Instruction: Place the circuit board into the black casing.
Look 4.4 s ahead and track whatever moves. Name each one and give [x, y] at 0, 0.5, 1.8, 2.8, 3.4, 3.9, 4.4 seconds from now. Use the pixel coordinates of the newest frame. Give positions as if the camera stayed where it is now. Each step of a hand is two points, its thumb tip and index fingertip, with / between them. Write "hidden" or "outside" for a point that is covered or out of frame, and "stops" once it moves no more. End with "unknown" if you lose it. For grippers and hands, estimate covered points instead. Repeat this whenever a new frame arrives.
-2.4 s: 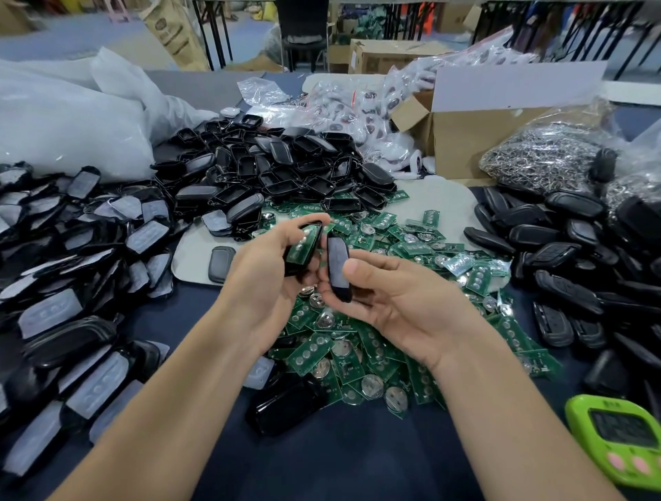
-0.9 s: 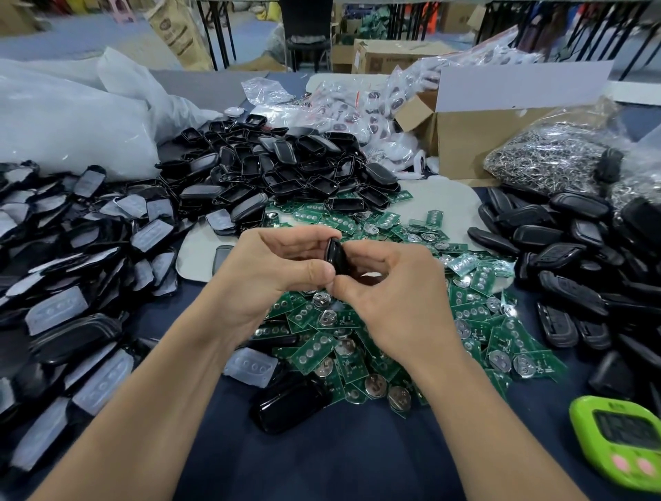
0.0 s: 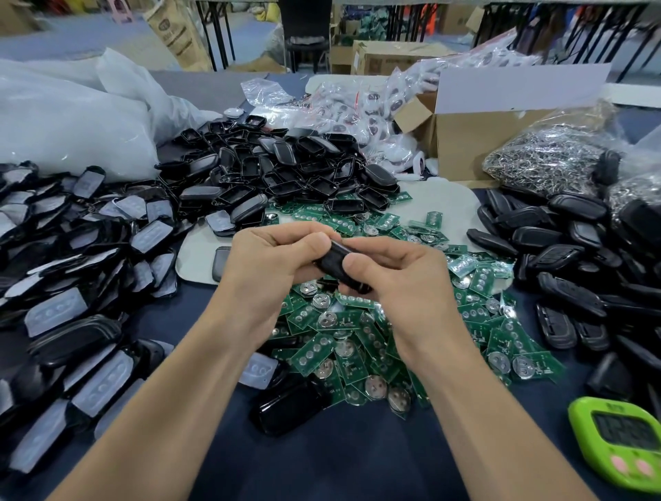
black casing with circuit board: [339, 268] [338, 273] [355, 251] [341, 255] [341, 257] [343, 259] [341, 262]
black cover with grey pad: [343, 263] [341, 270] [356, 245] [345, 252] [346, 255] [348, 257] [346, 261]
left hand: [322, 242]/[333, 241] [333, 258]/[341, 250] [352, 254]/[362, 232] [347, 268]/[342, 231] [345, 265]/[342, 231] [347, 271]/[344, 240] [352, 275]/[350, 242]
right hand: [342, 262]/[339, 244] [339, 269]/[338, 248] [357, 262]/[362, 236] [345, 279]/[342, 243] [347, 284]/[348, 243] [349, 285]/[347, 245] [347, 288]/[345, 264]

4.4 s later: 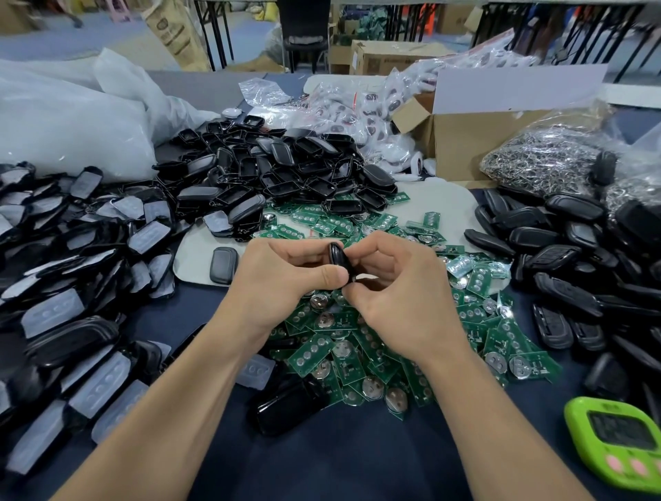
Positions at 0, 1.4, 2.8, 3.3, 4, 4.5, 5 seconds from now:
black casing with circuit board: [338, 262] [352, 263] [333, 253] hidden hidden hidden hidden
black key fob casing: hidden hidden hidden hidden [357, 226] [347, 278] [358, 273]
left hand: [349, 275]/[347, 242] [346, 251]/[358, 240] [323, 235]/[348, 237] [293, 235]/[312, 226] [299, 231]/[304, 211] [311, 230]/[304, 222] [361, 264]/[335, 214]
right hand: [345, 288]/[342, 265] [346, 262]/[347, 249] [333, 268]/[331, 252] [389, 244]/[393, 208] [345, 240]/[350, 247] [362, 282]/[331, 258] [392, 238]/[382, 241]

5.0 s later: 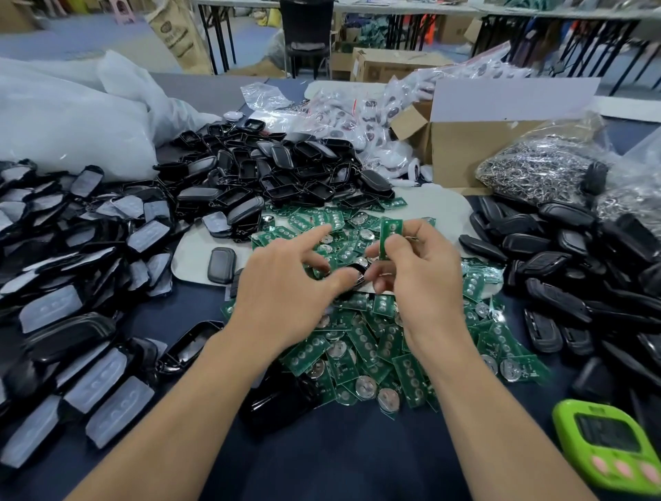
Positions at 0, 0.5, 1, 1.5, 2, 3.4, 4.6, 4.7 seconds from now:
black key fob casing: [353, 275] [354, 272] [354, 272] [361, 250] [354, 256] [352, 255] [160, 190] [156, 191]
green circuit board: [390, 237] [359, 253] [399, 237] [386, 240] [360, 255] [349, 258] [166, 192] [162, 192]
left hand: [357, 266]/[332, 217] [331, 271]/[344, 238] [373, 264]/[352, 235] [358, 248]/[371, 259] [336, 263]/[361, 248] [338, 261]/[341, 248] [160, 192]/[160, 181] [155, 191]/[157, 182]
right hand: [387, 241]/[378, 244] [370, 258]/[367, 241] [411, 238]/[408, 231] [399, 238]/[399, 230] [369, 242]/[370, 231] [356, 241]/[371, 226] [218, 266]/[224, 253] [227, 260]/[229, 244]

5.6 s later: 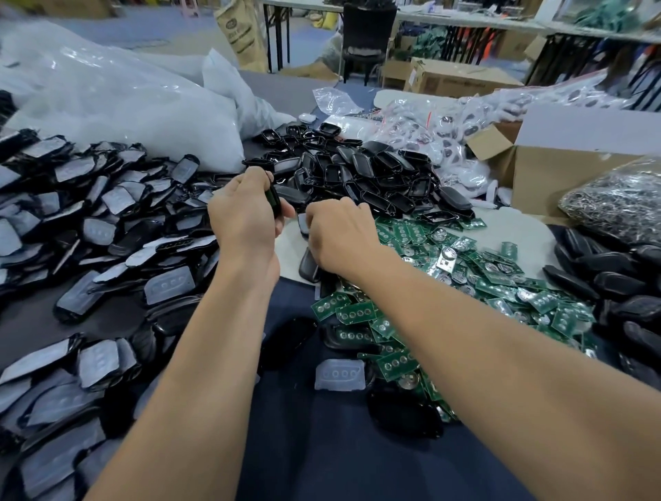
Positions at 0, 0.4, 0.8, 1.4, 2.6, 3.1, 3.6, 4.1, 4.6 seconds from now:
black key fob casing: [273, 198] [271, 197] [280, 203] [390, 264] [352, 220] [390, 247] [405, 256] [387, 247] [388, 239]
green circuit board: [274, 199] [277, 202] [280, 205] hidden [352, 220] [390, 249] [405, 257] [387, 248] [388, 240]
black cover with grey pad: [305, 223] [323, 218] [342, 213] [436, 255] [387, 223] [424, 251] [455, 273] [438, 275] [446, 272]
left hand: [266, 181]/[272, 184] [265, 184]/[272, 187] [275, 192]/[285, 193] [415, 261]/[416, 246] [377, 223]/[386, 225] [414, 252]/[417, 256] [440, 258]/[444, 273] [421, 254]/[423, 248] [427, 247]/[427, 240]
right hand: [316, 237]/[315, 229] [319, 220]/[315, 219] [352, 215]/[345, 212] [441, 278]/[435, 281] [458, 280]/[436, 256] [415, 274]/[438, 230] [430, 268]/[435, 247] [446, 291]/[415, 257] [457, 287]/[436, 256]

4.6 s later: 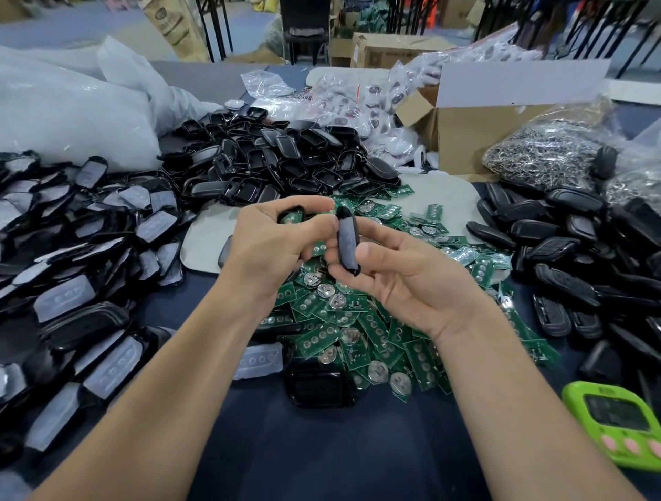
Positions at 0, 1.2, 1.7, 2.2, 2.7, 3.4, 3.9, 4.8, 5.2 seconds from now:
black key fob casing: [292, 216] [323, 244] [315, 244] [325, 238] [339, 236] [351, 239] stops
green circuit board: [292, 217] [322, 245] [323, 240] [324, 236] [341, 228] hidden hidden hidden hidden
black cover with grey pad: [348, 241] [358, 223] [374, 210] [357, 227] [354, 228] [357, 235] stops
left hand: [334, 218]/[332, 211] [350, 229]/[351, 214] [335, 215]/[319, 185] [321, 239]/[314, 214] [335, 239]/[345, 214] [334, 251]/[349, 210] [343, 235]/[348, 210] [348, 241]/[345, 215] [353, 246]/[344, 217]
right hand: [353, 253]/[333, 225] [369, 209]/[340, 233] [388, 207]/[365, 213] [353, 227]/[355, 222] [339, 239]/[346, 224] [340, 242]/[352, 224] [340, 250]/[340, 228] [347, 258]/[352, 222] [338, 259]/[351, 224]

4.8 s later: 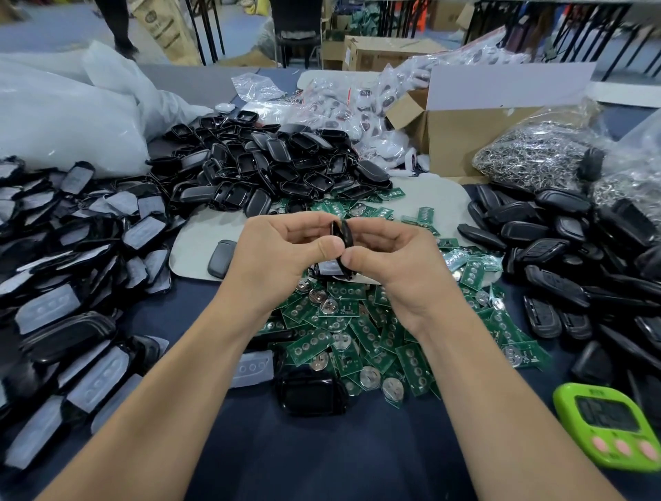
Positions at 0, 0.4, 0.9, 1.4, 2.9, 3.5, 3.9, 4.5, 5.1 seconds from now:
black key fob casing: [340, 244] [339, 240] [334, 242] [334, 237] [352, 278] [369, 272] [357, 260] [352, 254] [365, 257]
black cover with grey pad: [346, 242] [344, 238] [339, 241] [338, 236] [357, 275] [371, 266] [358, 253] [352, 248] [366, 251]
left hand: [339, 245]/[335, 220] [343, 250]/[334, 221] [340, 256]/[333, 224] [339, 246]/[331, 220] [333, 255]/[345, 253] [343, 256]/[357, 250] [338, 248]/[345, 235] [352, 263]/[353, 235] [360, 270]/[363, 236]
right hand: [337, 262]/[342, 227] [329, 263]/[341, 229] [325, 265]/[329, 229] [327, 260]/[326, 225] [338, 289]/[330, 253] [348, 285]/[353, 252] [371, 254]/[364, 242] [368, 257]/[367, 243] [378, 269]/[378, 236]

